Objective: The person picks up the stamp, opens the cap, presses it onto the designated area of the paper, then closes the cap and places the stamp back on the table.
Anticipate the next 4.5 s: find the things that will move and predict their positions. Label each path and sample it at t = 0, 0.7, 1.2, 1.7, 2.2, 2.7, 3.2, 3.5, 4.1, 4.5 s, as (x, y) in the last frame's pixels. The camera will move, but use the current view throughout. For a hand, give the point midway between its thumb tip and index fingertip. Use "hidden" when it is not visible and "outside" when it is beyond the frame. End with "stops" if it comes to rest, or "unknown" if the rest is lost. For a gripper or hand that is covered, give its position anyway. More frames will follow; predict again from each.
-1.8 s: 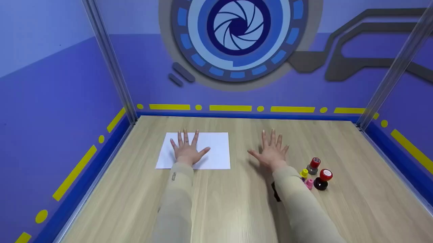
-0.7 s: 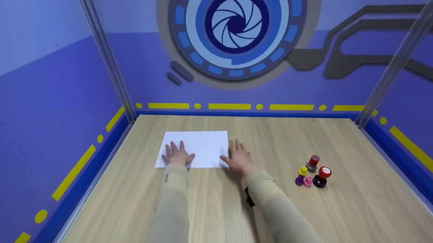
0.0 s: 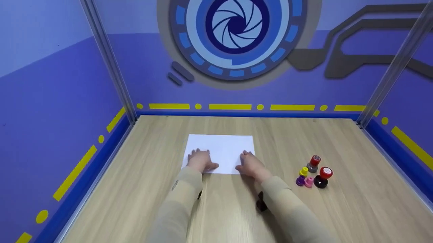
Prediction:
white sheet of paper: (219, 154) (239, 170) (241, 175) stops
red-handled stamp with black base: (323, 177) (323, 177) (323, 177) (323, 177) (323, 177) (323, 177) (323, 176) (326, 173) (306, 158) (275, 159)
black stamp cap: (320, 185) (320, 185) (320, 185) (320, 185) (320, 185) (319, 186) (320, 186) (322, 182) (299, 166) (266, 166)
left hand: (215, 160) (227, 182) (233, 187) (233, 188) (233, 188) (234, 188) (233, 188) (234, 188) (233, 187) (243, 171)
right hand: (241, 163) (262, 185) (265, 190) (265, 191) (304, 160) (324, 172) (324, 174) (327, 170) (309, 154) (281, 155)

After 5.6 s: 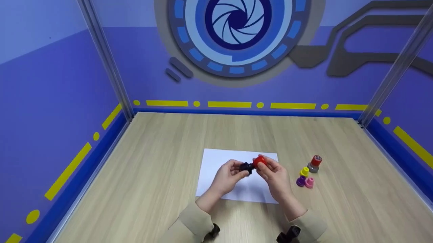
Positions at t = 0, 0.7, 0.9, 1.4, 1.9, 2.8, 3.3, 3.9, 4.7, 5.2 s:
red-handled stamp with black base: (254, 165) (257, 152) (251, 152) (244, 155) stops
black stamp cap: (243, 168) (234, 161) stops
left hand: (249, 171) (241, 165) (240, 164) stops
right hand: (261, 162) (262, 149) (253, 149) (244, 154) (241, 158) (241, 158) (241, 158) (241, 158) (241, 159) (242, 153)

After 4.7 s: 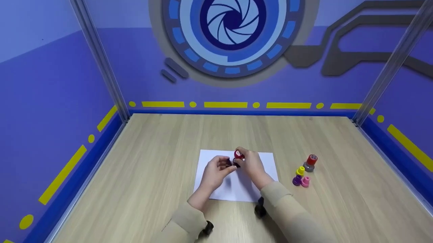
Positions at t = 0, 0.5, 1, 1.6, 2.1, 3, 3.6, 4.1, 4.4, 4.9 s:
red-handled stamp with black base: (238, 158) (238, 157) (250, 151) (242, 159) stops
right hand: (238, 159) (239, 154) (255, 148) (249, 156) (248, 159) (247, 159) (247, 158) (250, 155) (249, 156) (248, 158)

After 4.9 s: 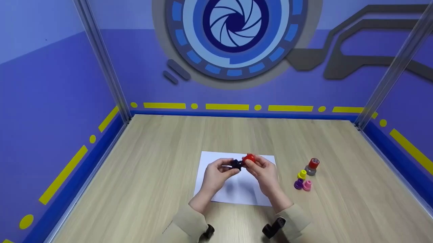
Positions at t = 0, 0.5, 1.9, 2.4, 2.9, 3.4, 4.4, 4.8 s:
red-handled stamp with black base: (244, 161) (244, 161) (344, 150) (345, 168) stops
black stamp cap: (233, 163) (235, 165) (334, 155) (338, 175) stops
left hand: (239, 167) (241, 167) (223, 184) stops
right hand: (249, 160) (250, 159) (349, 146) (350, 161) (348, 163) (349, 150) (313, 163) (315, 159)

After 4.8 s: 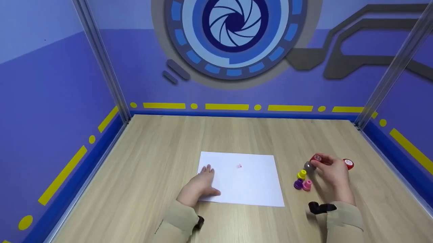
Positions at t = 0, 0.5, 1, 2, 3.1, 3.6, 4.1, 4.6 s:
red-handled stamp with gray base: (313, 163) (302, 143) (253, 156) (245, 160) (263, 158) (260, 163) stops
gray stamp cap: (309, 168) (294, 147) (245, 160) (237, 164) (233, 163) stops
right hand: (315, 159) (309, 141) (260, 154) (251, 158) (266, 156) (261, 160) stops

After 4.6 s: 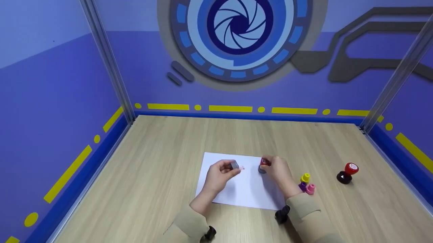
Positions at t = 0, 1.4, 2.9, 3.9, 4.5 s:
red-handled stamp with gray base: (263, 165) (264, 166) (250, 163) (247, 167) (265, 155)
gray stamp cap: (235, 165) (234, 165) (238, 167) (238, 170) (256, 159)
right hand: (263, 164) (263, 164) (257, 161) (252, 166) (272, 155)

